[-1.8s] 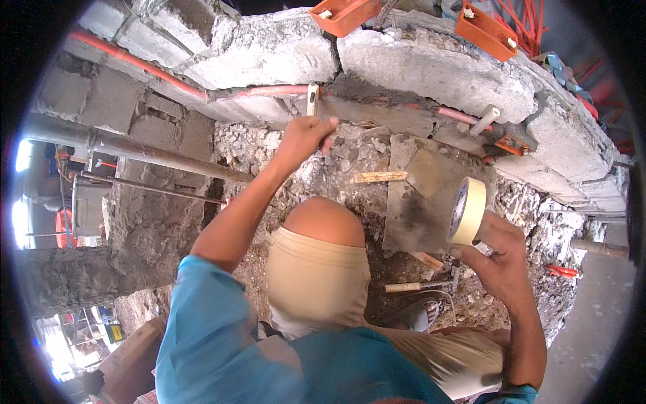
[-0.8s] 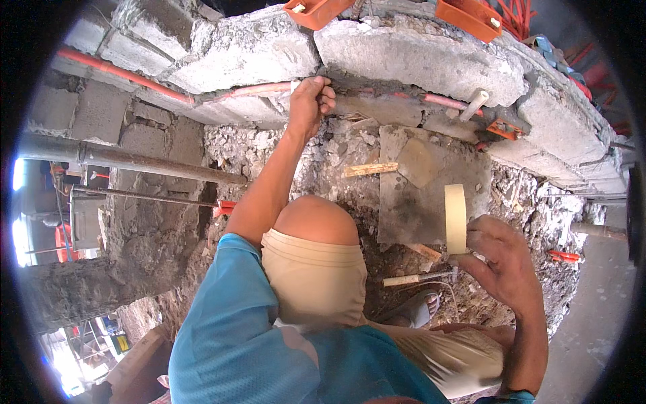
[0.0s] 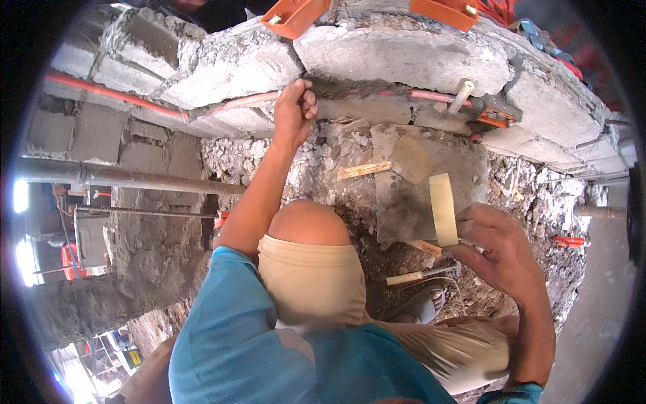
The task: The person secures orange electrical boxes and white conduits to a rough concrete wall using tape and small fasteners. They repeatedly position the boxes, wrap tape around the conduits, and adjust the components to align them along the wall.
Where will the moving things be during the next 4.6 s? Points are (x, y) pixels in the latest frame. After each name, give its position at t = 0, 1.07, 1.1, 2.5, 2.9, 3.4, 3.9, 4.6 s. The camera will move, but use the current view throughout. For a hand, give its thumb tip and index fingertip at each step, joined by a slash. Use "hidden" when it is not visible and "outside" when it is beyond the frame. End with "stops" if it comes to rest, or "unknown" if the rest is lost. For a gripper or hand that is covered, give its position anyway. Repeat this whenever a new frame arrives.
roll of masking tape: (443, 209) (440, 219) (437, 220) (443, 206) (482, 185) (505, 156) (512, 147) (512, 146)
left hand: (299, 82)/(309, 85) (379, 117)/(375, 127) (381, 113)/(378, 123) (400, 110)/(398, 113) (456, 199)/(476, 133) (488, 198)/(507, 104) (480, 165)/(536, 118) (477, 153)/(542, 140)
right hand: (456, 253)/(464, 237) (457, 262)/(464, 248) (455, 262)/(462, 248) (461, 247)/(462, 229) (487, 211)/(480, 200) (515, 212)/(514, 182) (548, 183)/(519, 172) (528, 190)/(518, 168)

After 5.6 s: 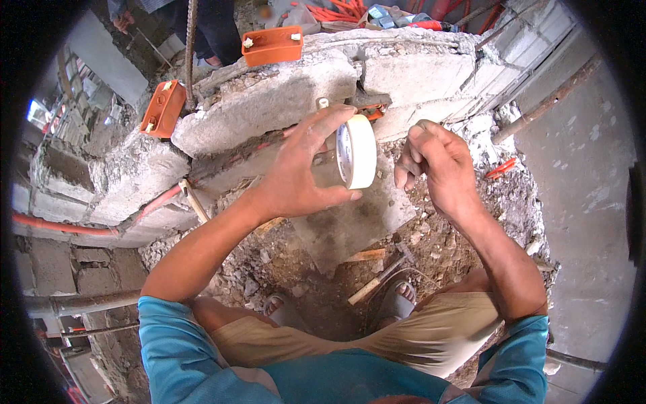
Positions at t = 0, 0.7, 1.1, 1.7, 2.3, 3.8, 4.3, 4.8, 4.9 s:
roll of masking tape: (356, 151) (357, 144) (358, 151) (351, 151) (346, 144) (346, 141) (349, 148) (343, 154) (343, 150)
left hand: (347, 189)/(352, 110) (363, 196)/(336, 89) (343, 182)/(360, 116) (346, 181)/(352, 102) (328, 159)/(365, 128) (335, 168)/(352, 99) (337, 165)/(336, 115) (340, 170)/(350, 132) (340, 170)/(348, 125)
right hand: (409, 136)/(401, 150) (370, 185)/(362, 170) (369, 182)/(361, 164) (367, 187)/(358, 164) (371, 160)/(359, 153) (370, 162)/(363, 142) (372, 177)/(364, 145) (372, 167)/(368, 135) (373, 166)/(370, 135)

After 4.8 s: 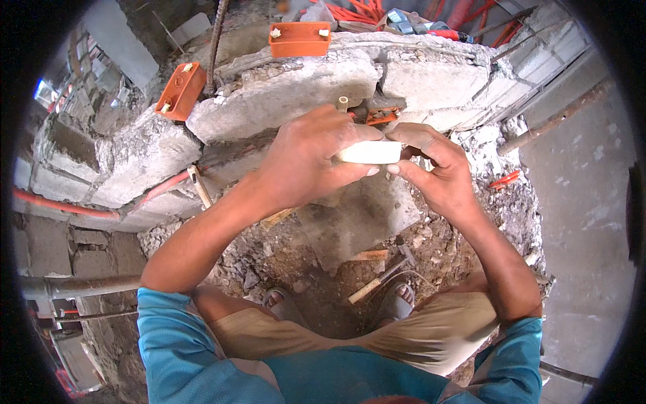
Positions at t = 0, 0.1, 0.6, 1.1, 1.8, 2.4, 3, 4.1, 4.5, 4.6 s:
roll of masking tape: (367, 153) (368, 148) (369, 149) (371, 148) (366, 151) (365, 130) (355, 130) (369, 137) (368, 136) (362, 137)
left hand: (363, 168)/(378, 131) (364, 167)/(375, 125) (363, 169)/(367, 136) (366, 171)/(377, 140) (363, 172)/(366, 144) (375, 177)/(367, 147) (365, 176)/(362, 152) (373, 179)/(370, 162) (375, 180)/(374, 153) (370, 178)/(370, 149)
right hand: (393, 168)/(393, 136) (394, 167)/(394, 137) (395, 169)/(398, 133) (400, 167)/(404, 139) (400, 160)/(401, 139) (404, 156)/(406, 138) (400, 158)/(404, 147) (402, 164)/(410, 154) (409, 157)/(414, 150) (414, 154)/(415, 146)

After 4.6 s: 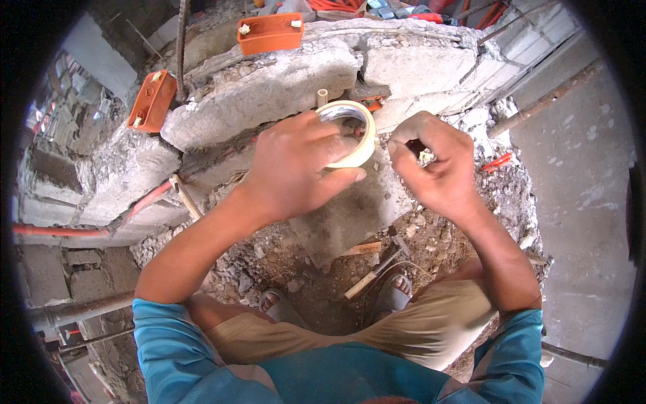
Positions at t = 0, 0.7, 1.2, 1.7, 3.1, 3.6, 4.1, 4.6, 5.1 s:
roll of masking tape: (344, 133) (329, 165) (325, 185) (325, 179) (393, 152) (406, 160) (394, 146) (384, 141) (386, 134)
left hand: (355, 177)/(353, 146) (340, 166)/(348, 146) (341, 145)/(348, 153) (334, 140)/(345, 145) (350, 125)/(345, 143) (354, 108)/(352, 123) (367, 148)/(361, 140) (371, 154)/(367, 146) (360, 137)/(357, 135)
right hand: (402, 148)/(402, 140) (392, 166)/(381, 148) (376, 184)/(368, 169) (382, 179)/(378, 159) (390, 167)/(392, 153) (402, 175)/(405, 160) (396, 168)/(396, 153) (388, 164)/(383, 149) (382, 149)/(383, 136)

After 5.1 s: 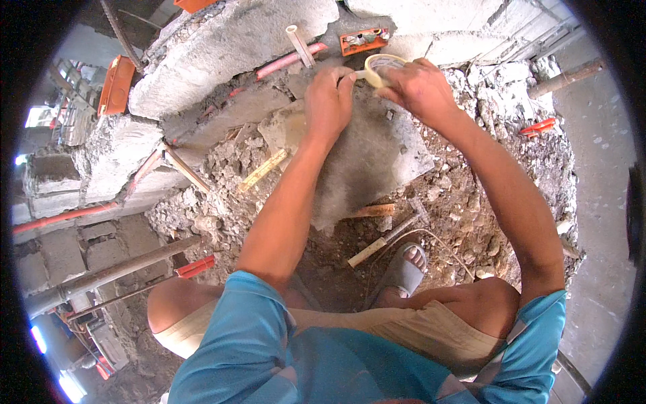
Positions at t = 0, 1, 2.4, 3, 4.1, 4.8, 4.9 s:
roll of masking tape: (386, 72) (364, 48) hidden hidden hidden (449, 105) (455, 104)
left hand: (351, 76)/(349, 75) (340, 48)/(337, 47) (349, 46)/(354, 49) (354, 44)/(356, 41) (352, 44)/(353, 40) (354, 47)/(357, 44) (353, 50)/(359, 47)
right hand: (382, 90)/(384, 74) (368, 50)/(372, 49) (356, 48)/(373, 46) (359, 50)/(368, 42) (359, 44)/(363, 41) (434, 78)/(441, 82) (441, 75)/(447, 78)

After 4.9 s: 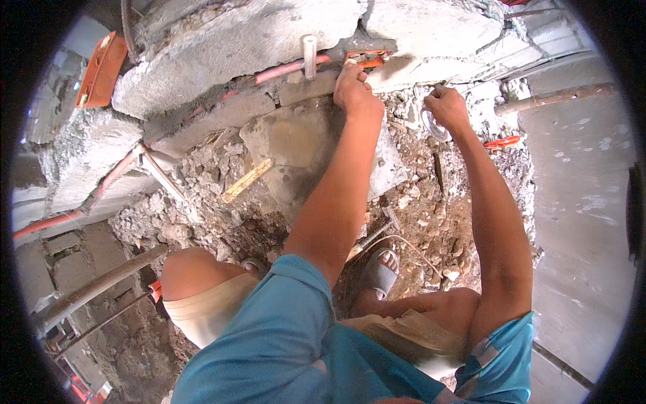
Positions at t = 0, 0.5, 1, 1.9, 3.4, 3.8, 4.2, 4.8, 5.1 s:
roll of masking tape: (435, 124) (436, 122) (433, 119) (443, 121) (431, 99) (397, 111) (375, 106) hidden hidden
left hand: (349, 65)/(354, 62) (337, 64)/(340, 60) (325, 70)/(337, 64) (368, 94)/(344, 65) (341, 60)/(331, 54) (339, 62)/(333, 57) (351, 63)/(342, 55) (339, 62)/(333, 56) (339, 64)/(329, 57)
right hand: (427, 98)/(430, 100) (433, 101)/(433, 103) (425, 98)/(427, 100) (437, 98)/(438, 98) (425, 79)/(427, 78) (382, 90)/(375, 68) (363, 83)/(361, 50) (369, 82)/(347, 59) (359, 82)/(340, 56)

